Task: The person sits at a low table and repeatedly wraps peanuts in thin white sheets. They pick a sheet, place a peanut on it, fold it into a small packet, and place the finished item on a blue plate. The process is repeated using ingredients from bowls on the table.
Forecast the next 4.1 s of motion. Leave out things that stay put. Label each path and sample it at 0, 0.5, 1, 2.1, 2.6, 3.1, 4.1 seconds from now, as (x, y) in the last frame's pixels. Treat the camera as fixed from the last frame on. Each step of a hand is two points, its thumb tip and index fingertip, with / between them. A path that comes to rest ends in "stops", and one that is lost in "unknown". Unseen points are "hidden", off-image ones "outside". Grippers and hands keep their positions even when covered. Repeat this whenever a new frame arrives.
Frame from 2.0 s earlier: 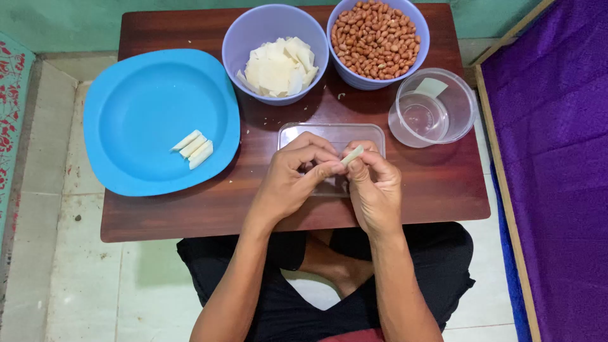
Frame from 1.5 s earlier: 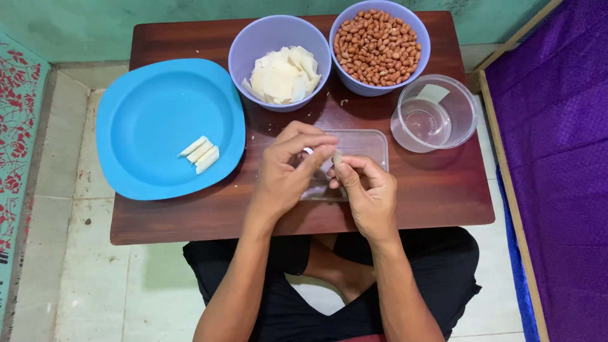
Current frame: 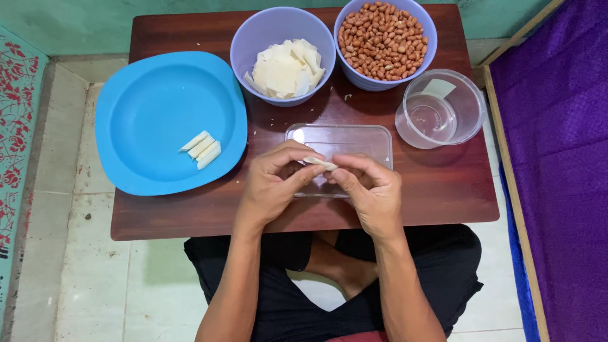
rolled white wrapper packet: (320, 163) (312, 171) (239, 186) (173, 138) (171, 138) hidden hidden
left hand: (325, 168)/(324, 157) (321, 175)/(321, 166) (250, 189)/(251, 178) (166, 142)/(174, 143) (161, 136)/(173, 143) (203, 100)/(213, 96) (237, 71)/(244, 61)
right hand: (333, 171)/(335, 159) (327, 173)/(324, 166) (256, 184)/(248, 181) (185, 131)/(194, 133) (184, 124)/(189, 130) (262, 76)/(240, 70) (291, 47)/(286, 42)

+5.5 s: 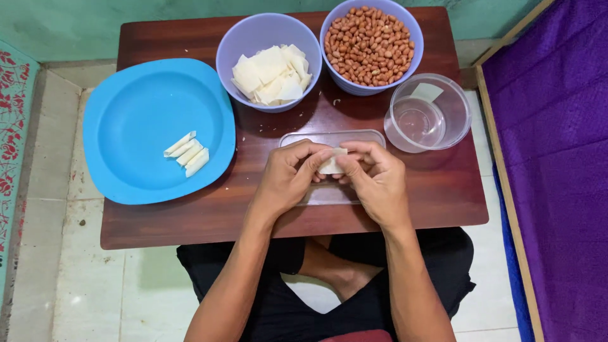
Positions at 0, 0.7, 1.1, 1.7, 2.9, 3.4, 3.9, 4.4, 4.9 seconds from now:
left hand: (328, 151)/(334, 152) (333, 161)/(338, 162) (339, 163)/(335, 163) (335, 161)/(330, 168) (328, 159)/(328, 170) (324, 159)/(331, 146) (328, 158)/(329, 156) (321, 156)/(319, 141) (334, 160)/(329, 165)
right hand: (340, 158)/(344, 145) (344, 158)/(349, 151) (348, 155)/(344, 156) (347, 155)/(343, 156) (345, 160)/(344, 143) (343, 166)/(362, 128) (337, 172)/(354, 132) (343, 170)/(359, 133) (338, 162)/(335, 160)

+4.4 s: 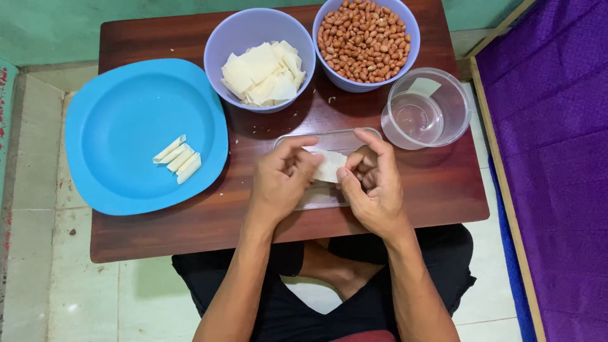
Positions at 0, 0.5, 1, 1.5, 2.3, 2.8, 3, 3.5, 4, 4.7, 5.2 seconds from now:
thin white wrapper sheet: (328, 165) (331, 175) (324, 173) (328, 169) (335, 166) (329, 170) (327, 172) (325, 167) (326, 167) (328, 170) (335, 175)
left hand: (318, 157)/(316, 141) (332, 161)/(328, 166) (321, 153)/(317, 169) (322, 159)/(328, 171) (327, 160)/(319, 177) (326, 162)/(325, 163) (333, 169)/(331, 163) (319, 156)/(327, 160) (326, 161)/(329, 154) (319, 157)/(324, 154) (330, 167)/(335, 161)
right hand: (342, 170)/(357, 131) (336, 163)/(333, 160) (334, 167)/(334, 171) (445, 161)/(388, 173) (346, 162)/(345, 173) (335, 166)/(336, 162) (335, 167)/(332, 164) (337, 168)/(335, 162) (336, 165)/(337, 165) (342, 159)/(338, 159) (340, 160)/(338, 156)

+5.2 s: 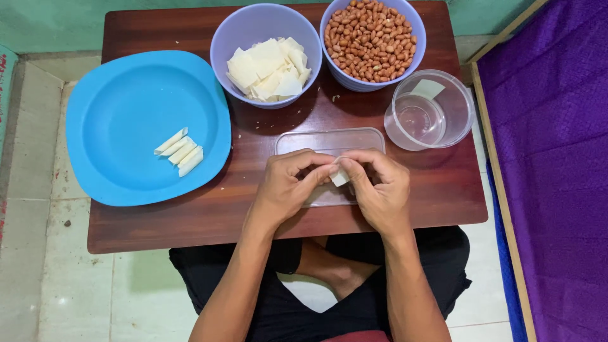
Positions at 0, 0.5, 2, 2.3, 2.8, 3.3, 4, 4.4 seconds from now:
thin white wrapper sheet: (339, 174) (340, 167) (328, 168) stops
left hand: (334, 165)/(340, 159) (331, 162)/(336, 156) (299, 184)/(299, 174) (301, 174)/(299, 164) (332, 36)/(345, 27) (337, 51)/(349, 36) (339, 51)/(344, 37) (340, 52)/(344, 41)
right hand: (344, 158)/(343, 154) (353, 157)/(344, 156) (334, 181)/(331, 178) (348, 171)/(342, 167) (339, 51)/(333, 26) (374, 56)/(367, 39) (386, 56)/(374, 57) (373, 62)/(365, 60)

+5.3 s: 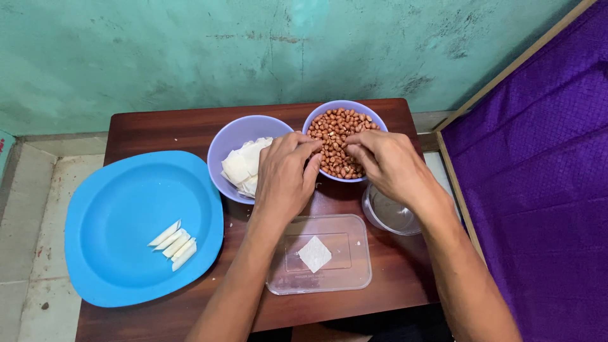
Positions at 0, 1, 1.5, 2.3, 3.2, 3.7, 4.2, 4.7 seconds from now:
left hand: (320, 157)/(322, 147) (310, 279)/(311, 269) (316, 275)/(312, 270) (314, 266)/(306, 266) stops
right hand: (352, 147)/(343, 147) (316, 277)/(314, 272) (322, 279)/(319, 276) (319, 266)/(312, 261) (319, 269)/(314, 270) (318, 264)/(315, 260) stops

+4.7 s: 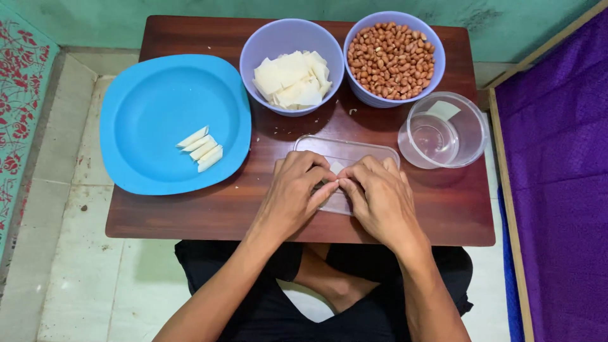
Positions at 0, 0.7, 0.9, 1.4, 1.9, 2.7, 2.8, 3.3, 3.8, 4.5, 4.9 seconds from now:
thin white wrapper sheet: (336, 170) (335, 168) (335, 169) (336, 177) (339, 179) (333, 187) (331, 189) (343, 190) (337, 182) (383, 159) (382, 165)
left hand: (336, 188)/(333, 183) (333, 182)/(329, 180) (333, 183)/(330, 180) (343, 181)/(343, 176) (341, 180)/(337, 174) (340, 195)/(333, 171) (341, 198)/(331, 165) (345, 211)/(346, 177) (338, 186)/(342, 177) (385, 160)/(386, 148) (386, 176)/(389, 161)
right hand: (341, 183)/(343, 182) (342, 184)/(341, 181) (340, 181)/(339, 179) (353, 180)/(350, 178) (348, 180)/(339, 181) (341, 188)/(331, 187) (339, 190)/(327, 187) (349, 186)/(337, 195) (345, 183)/(341, 184) (429, 164)/(425, 158) (405, 185)/(390, 174)

